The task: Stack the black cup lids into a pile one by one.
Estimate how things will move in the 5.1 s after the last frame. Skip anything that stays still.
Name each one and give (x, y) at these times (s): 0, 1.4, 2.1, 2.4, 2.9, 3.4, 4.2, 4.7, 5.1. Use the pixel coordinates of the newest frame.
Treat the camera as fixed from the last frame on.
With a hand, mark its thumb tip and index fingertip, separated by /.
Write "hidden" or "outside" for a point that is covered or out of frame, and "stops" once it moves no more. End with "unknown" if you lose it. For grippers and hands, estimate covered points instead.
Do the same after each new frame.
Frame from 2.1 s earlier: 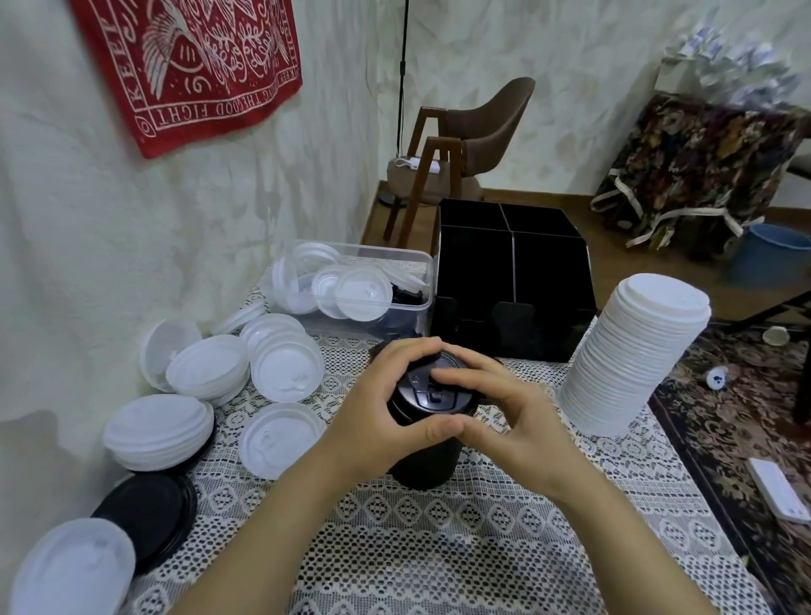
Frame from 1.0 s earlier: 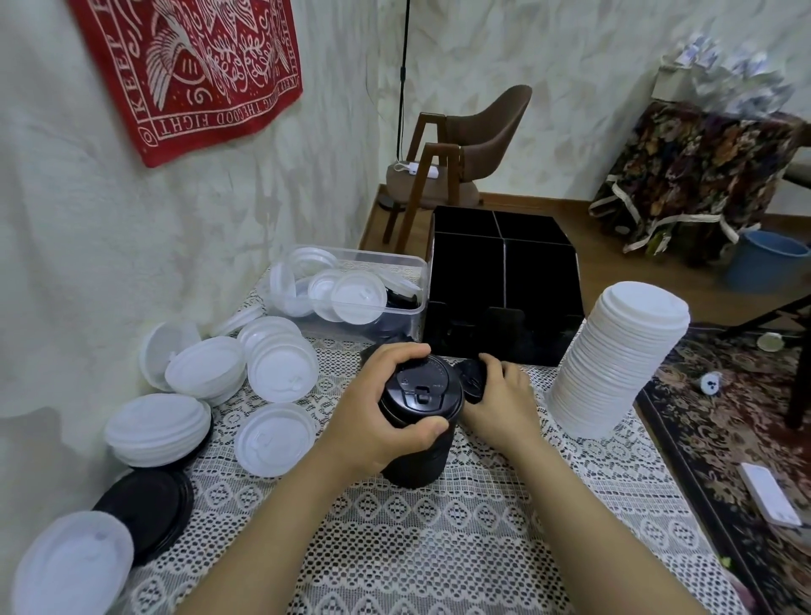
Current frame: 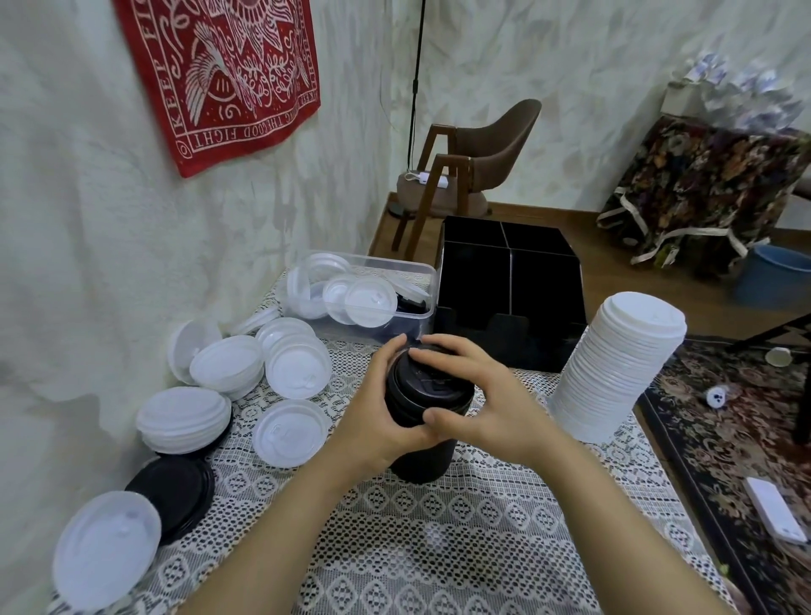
tall stack of black cup lids: (424, 429) (432, 425) (467, 444) (468, 445) (470, 442) (471, 444) (472, 442) (469, 449) (474, 451)
black cup lid: (433, 377) (440, 387) (480, 403) (481, 405) (484, 403) (483, 403) (482, 403) hidden hidden
black cup lid: hidden hidden (415, 390) (421, 388) (413, 396) (400, 414) (399, 410) (498, 399) (501, 408)
left hand: (451, 430)/(414, 336) (458, 464)/(426, 379) (445, 478)/(452, 403) (425, 405)/(416, 366) (429, 403)/(412, 361) (414, 430)/(400, 379) (410, 426)/(407, 375) (498, 425)/(506, 366) (500, 438)/(511, 378)
right hand: (423, 416)/(406, 352) (409, 432)/(414, 366) (447, 444)/(460, 386) (448, 444)/(466, 386) (448, 443)/(465, 386) (449, 444)/(465, 388) (453, 449)/(476, 376) (458, 443)/(483, 366) (466, 451)/(488, 355)

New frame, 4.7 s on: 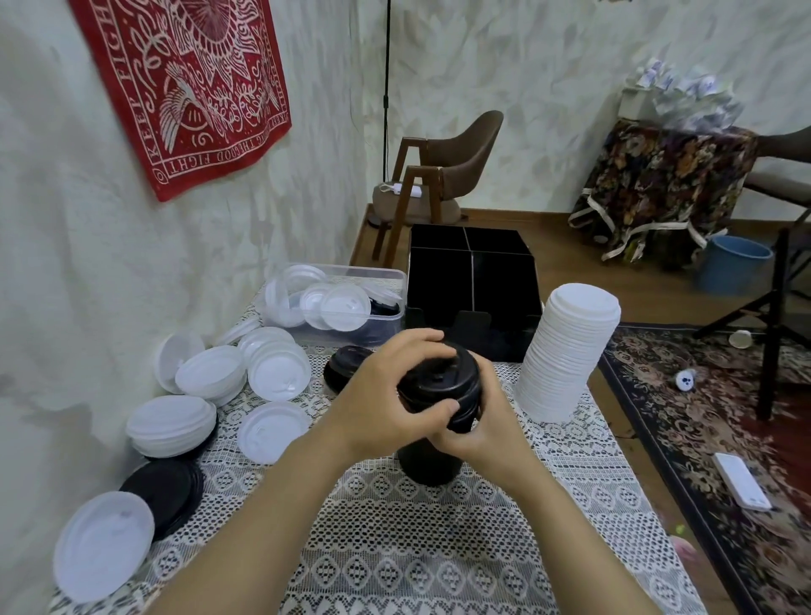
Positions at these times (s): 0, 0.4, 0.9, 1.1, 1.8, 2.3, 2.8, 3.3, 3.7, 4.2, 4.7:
black cup lid: (348, 363) (348, 363) (348, 363) (348, 363) (360, 364) (366, 441) (366, 439) (360, 440) (359, 440) (423, 374) (444, 386)
left hand: (452, 403)/(458, 353) (456, 416)/(467, 365) (452, 417)/(469, 376) (437, 404)/(442, 363) (383, 371)/(350, 335) (382, 463)/(372, 413) (396, 447)/(362, 396) (392, 451)/(353, 388) (383, 461)/(356, 390) (451, 406)/(433, 335) (463, 412)/(456, 354)
right hand: (424, 426)/(443, 357) (431, 433)/(449, 347) (419, 421)/(437, 345) (413, 417)/(427, 354) (409, 418)/(427, 356) (409, 419)/(427, 356) (409, 419)/(427, 355) (408, 418)/(427, 356) (409, 420)/(426, 360) (410, 422)/(443, 350) (409, 430)/(460, 346)

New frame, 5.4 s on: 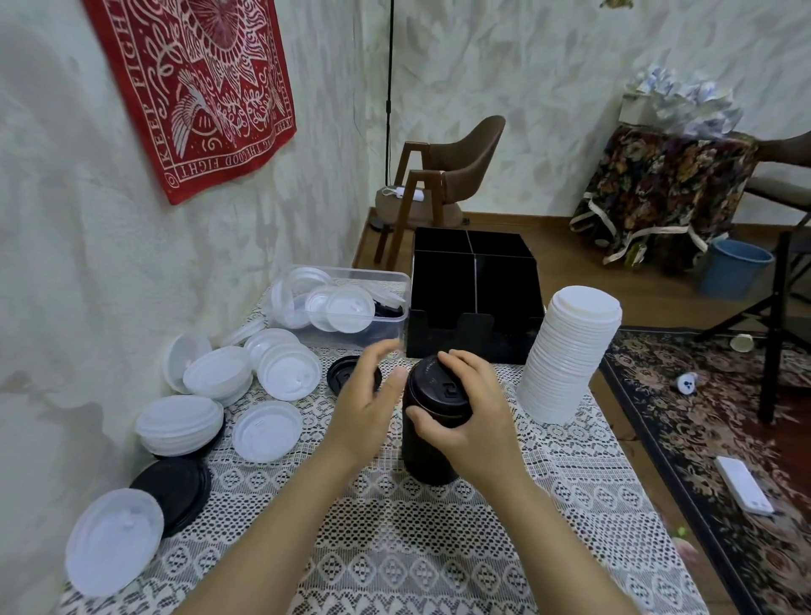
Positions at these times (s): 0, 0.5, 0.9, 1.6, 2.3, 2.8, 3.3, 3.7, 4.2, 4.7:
black cup lid: (348, 375) (356, 362) (364, 377) (361, 422) (367, 359) (452, 376) (451, 381) stops
left hand: (411, 368)/(404, 339) (381, 397)/(347, 357) (361, 392)/(359, 391) (334, 411)/(343, 400) (395, 368)/(360, 331) (469, 402)/(448, 341) (471, 406)/(452, 346) (472, 405)/(454, 347) (472, 409)/(458, 354) (448, 487)/(418, 389)
right hand: (410, 408)/(434, 353) (410, 409)/(436, 353) (411, 408)/(434, 353) (411, 409)/(434, 355) (402, 416)/(458, 348) (423, 407)/(464, 342) (419, 411)/(458, 340) (424, 410)/(453, 351) (416, 420)/(450, 361) (413, 433)/(453, 362)

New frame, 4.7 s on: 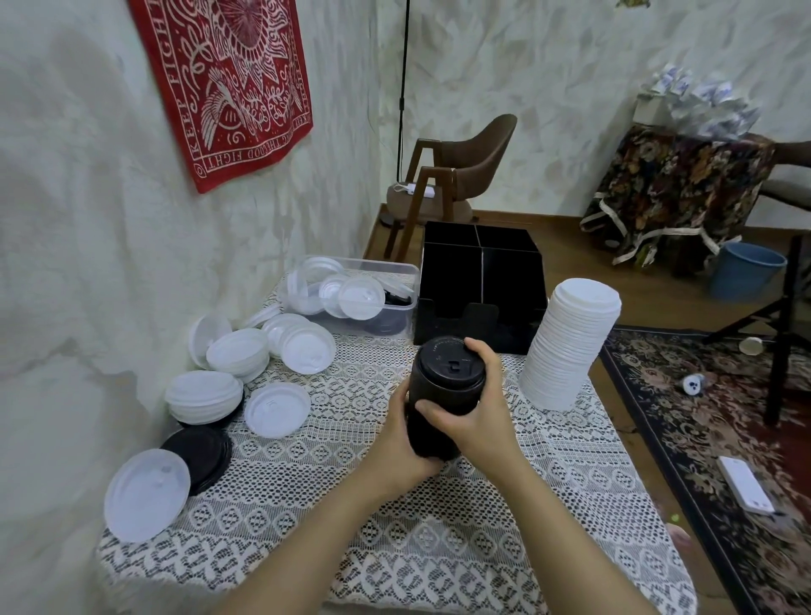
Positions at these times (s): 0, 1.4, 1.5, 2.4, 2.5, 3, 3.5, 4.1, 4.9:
tall stack of black cup lids: (442, 399) (332, 449) (332, 449) (329, 459) (330, 459) (328, 458) (330, 459) (331, 463) (335, 466)
black cup lid: (451, 361) (334, 405) (334, 404) (334, 410) (335, 411) (333, 410) (334, 410) hidden hidden
black cup lid: (198, 458) (198, 458) (198, 458) (235, 449) (239, 448) (260, 442) (257, 417) (330, 403) (336, 415)
left hand: (450, 460)/(424, 370) (362, 517)/(318, 435) (361, 521)/(319, 439) (233, 472)/(225, 428) (225, 476)/(224, 426) (284, 458)/(268, 406) (283, 429)/(258, 385) (375, 411)/(331, 347) (369, 437)/(336, 368)
right hand: (418, 410)/(457, 345) (290, 477)/(335, 385) (294, 474)/(336, 385) (297, 476)/(341, 391) (298, 477)/(342, 392) (299, 475)/(341, 391) (297, 475)/(340, 392) (302, 471)/(342, 386) (300, 468)/(364, 370)

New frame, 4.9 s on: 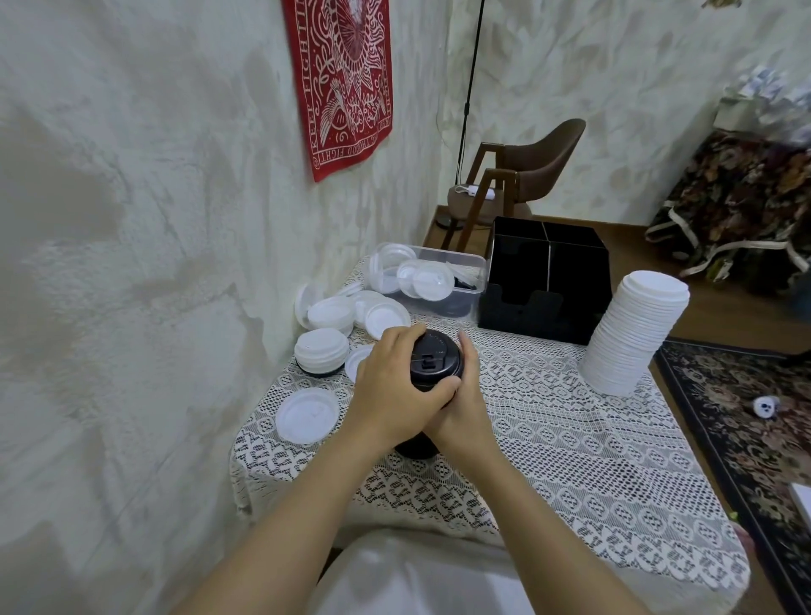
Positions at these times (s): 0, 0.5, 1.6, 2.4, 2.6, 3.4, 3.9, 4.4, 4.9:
black cup lid: (322, 373) (322, 373) (331, 347) (357, 348) (354, 348) (351, 376) (350, 375) (353, 378) (379, 316)
short stack of white cup lids: (322, 350) (322, 350) (350, 336) (383, 352) stops
left hand: (459, 377)/(427, 325) (449, 376)/(429, 327) (360, 363)/(339, 322) (379, 368)/(354, 331) (374, 365)/(357, 325) (373, 386)/(337, 349) (371, 389)/(336, 356) (371, 400)/(342, 339) (395, 341)/(383, 286)
right hand: (398, 399)/(448, 331) (404, 385)/(424, 333) stops

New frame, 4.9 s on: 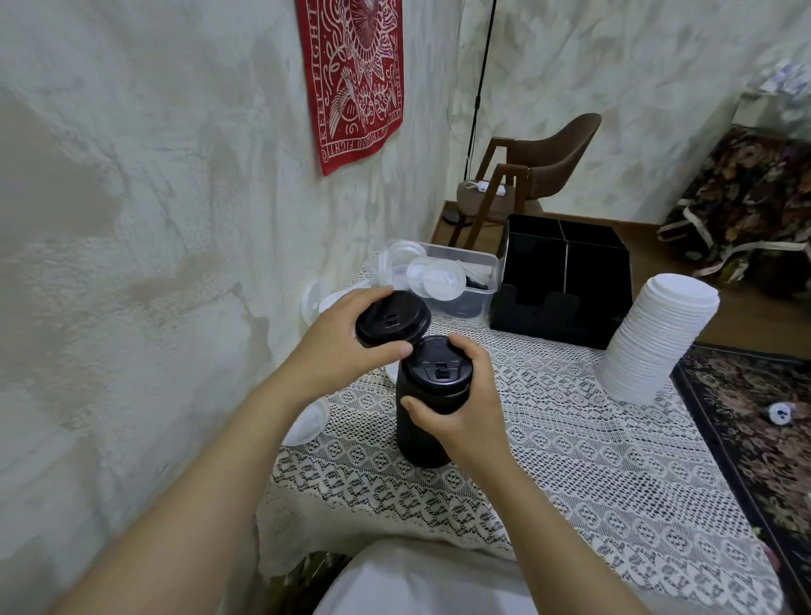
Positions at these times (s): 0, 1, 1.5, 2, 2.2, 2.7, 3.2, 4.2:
tall stack of black cup lids: (431, 402) (432, 408) (431, 405) (431, 400) (431, 398) (493, 359) (557, 325) (563, 320)
black cup lid: (393, 320) (440, 362) (439, 361) (438, 360) (438, 357) (504, 318) (570, 286) (577, 285)
left hand: (407, 345)/(395, 286) (460, 399)/(454, 333) (451, 404)/(427, 328) (444, 471)/(419, 380) (444, 465)/(419, 384) (485, 430)/(471, 374) (546, 387)/(535, 339) (550, 379)/(529, 320)
right hand: (401, 406)/(440, 340) (404, 410)/(452, 333) (401, 417)/(446, 350) (398, 413)/(449, 344) (397, 413)/(448, 343) (458, 371)/(513, 304) (529, 327)/(579, 278) (538, 324)/(595, 273)

